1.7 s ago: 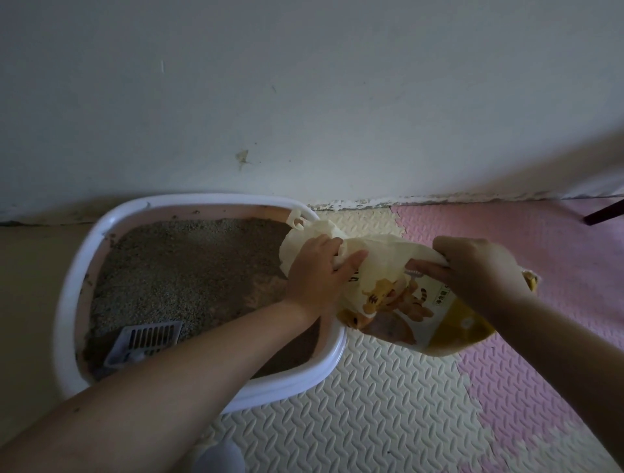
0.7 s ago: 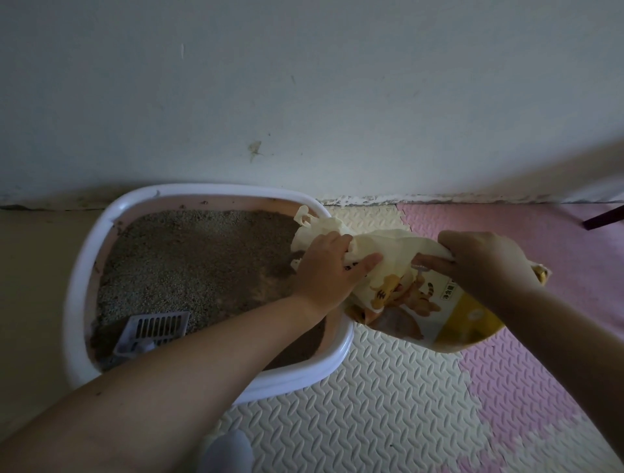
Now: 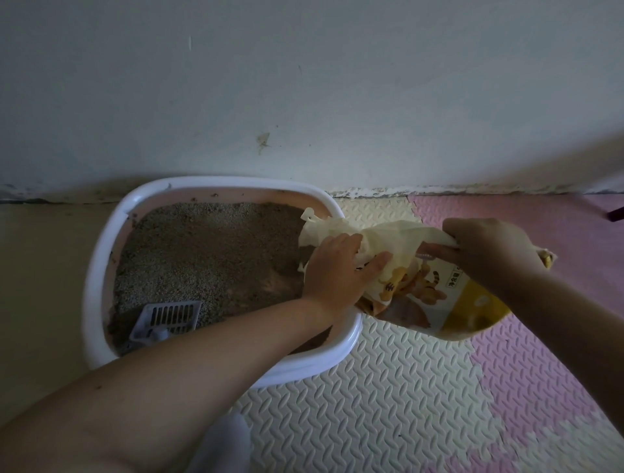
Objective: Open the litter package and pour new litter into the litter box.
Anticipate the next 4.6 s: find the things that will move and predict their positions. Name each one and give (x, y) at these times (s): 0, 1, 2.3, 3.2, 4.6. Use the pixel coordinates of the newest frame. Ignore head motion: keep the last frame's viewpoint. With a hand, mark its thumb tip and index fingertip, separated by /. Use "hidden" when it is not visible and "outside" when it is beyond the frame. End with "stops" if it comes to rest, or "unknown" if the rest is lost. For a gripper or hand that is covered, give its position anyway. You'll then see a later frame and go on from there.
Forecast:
yellow and cream cat litter bag: (421, 278) (420, 290) (413, 287) (413, 284) (420, 274)
left hand: (387, 250)/(364, 260) (403, 246)/(388, 243) (383, 242)/(370, 223) (376, 207)/(368, 205) (330, 241)/(318, 210)
right hand: (421, 247)/(454, 254) (456, 274)/(468, 287) (382, 236)/(379, 235) (383, 226)/(382, 222) (467, 232)/(463, 235)

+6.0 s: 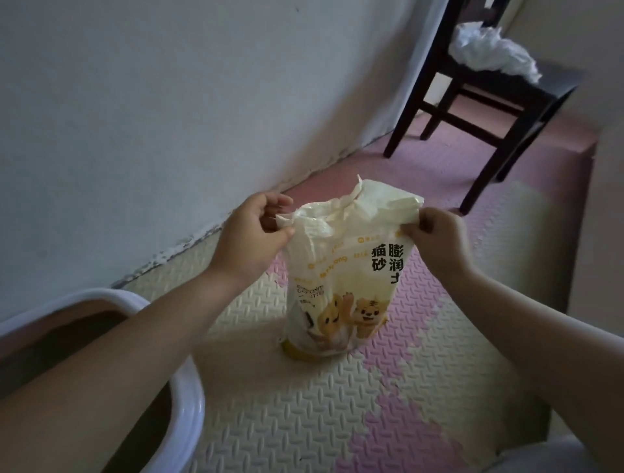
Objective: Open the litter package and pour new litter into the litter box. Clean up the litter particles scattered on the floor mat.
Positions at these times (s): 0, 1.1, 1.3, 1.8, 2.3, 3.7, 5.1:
yellow and cream cat litter bag: (343, 273) (287, 215) (241, 204) (216, 202) (213, 196) stops
left hand: (293, 227)/(293, 202) (226, 178)/(203, 208) (174, 186)/(143, 216) (157, 181)/(153, 183) (153, 212)/(124, 195) unknown
right hand: (404, 225)/(404, 229) (330, 149)/(322, 157) (271, 151)/(262, 152) (221, 186)/(232, 163) (186, 202)/(204, 177) unknown

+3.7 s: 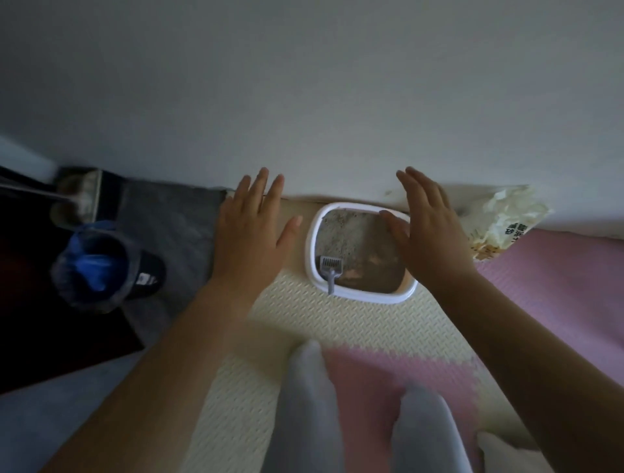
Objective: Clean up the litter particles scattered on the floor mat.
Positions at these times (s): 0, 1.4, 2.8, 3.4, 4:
left hand: (295, 215)/(278, 180) (148, 260)/(138, 221) (264, 249)/(264, 232) (266, 251)/(266, 236) (262, 246)/(262, 231)
right hand: (386, 208)/(404, 171) (223, 253)/(248, 225) (301, 261)/(298, 246) (303, 242)/(314, 233) (293, 244)/(300, 233)

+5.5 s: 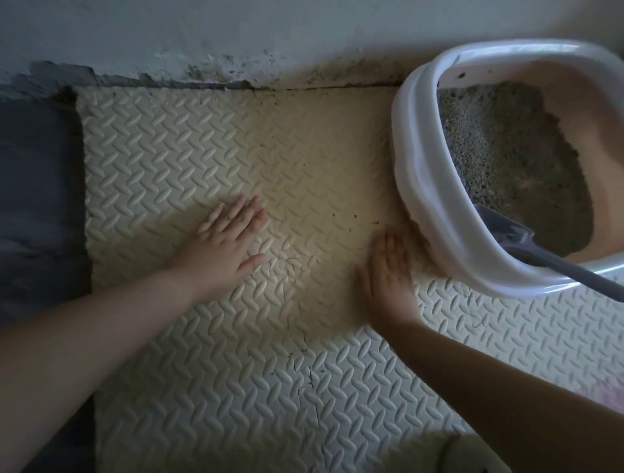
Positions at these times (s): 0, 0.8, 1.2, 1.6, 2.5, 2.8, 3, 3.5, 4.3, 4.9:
small bunch of litter particles: (355, 216) (355, 216) (355, 216) (355, 216) (323, 236) (314, 234) (317, 235) (323, 241) (231, 268) (229, 266)
left hand: (265, 252)/(260, 208) (258, 267)/(252, 220) (261, 282)/(264, 240) (259, 286)/(261, 244) (214, 205)/(264, 216) (231, 214)/(281, 227) (227, 211)/(279, 224) (224, 213)/(278, 226) (240, 222)/(285, 228) (239, 225)/(280, 225)
right hand: (363, 262)/(387, 231) (296, 269)/(318, 231) (324, 249)/(339, 211) (339, 244)/(348, 207) (324, 234)/(328, 234) (315, 235)/(319, 236) (320, 235)/(331, 218) (322, 243)/(325, 237) (232, 265)/(236, 259) (312, 228)/(316, 213)

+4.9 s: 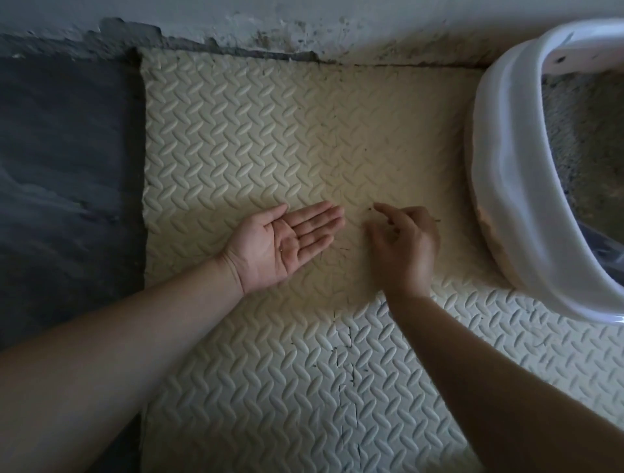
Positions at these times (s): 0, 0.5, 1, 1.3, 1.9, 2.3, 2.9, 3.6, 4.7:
small bunch of litter particles: (281, 250) (279, 250) (285, 250) (281, 248) (272, 225) (262, 217) (272, 228) (264, 268) (328, 291)
left hand: (295, 208)/(336, 213) (292, 206)/(333, 210) (296, 210)/(334, 213) (296, 210)/(334, 210) (277, 183)/(321, 178) (264, 175)/(307, 171) (284, 185)/(326, 183) (279, 224)/(324, 226) (351, 268)/(384, 282)
right hand: (370, 220)/(375, 204) (372, 205)/(373, 206) (293, 247)/(294, 240) (342, 216)/(345, 201) (363, 142)/(367, 139) (317, 144)/(319, 144) (401, 198)/(403, 184) (394, 239)/(398, 240) (436, 320)/(440, 309)

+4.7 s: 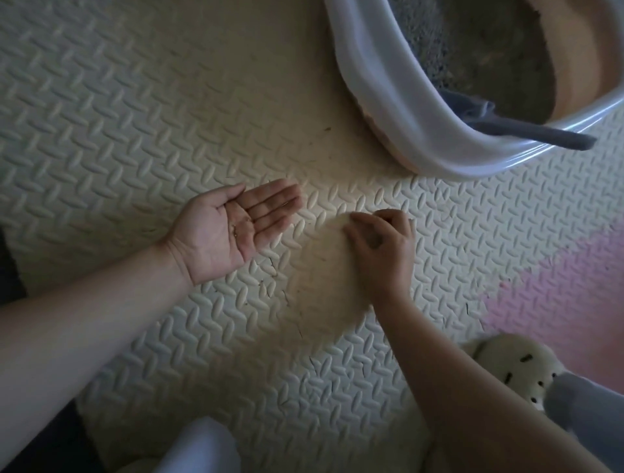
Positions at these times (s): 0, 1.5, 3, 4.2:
small bunch of litter particles: (235, 230) (244, 230) outside hidden
left hand: (251, 200)/(290, 204) (261, 198)/(307, 206) outside unknown
right hand: (349, 225)/(352, 215) (393, 204)/(392, 206) outside unknown

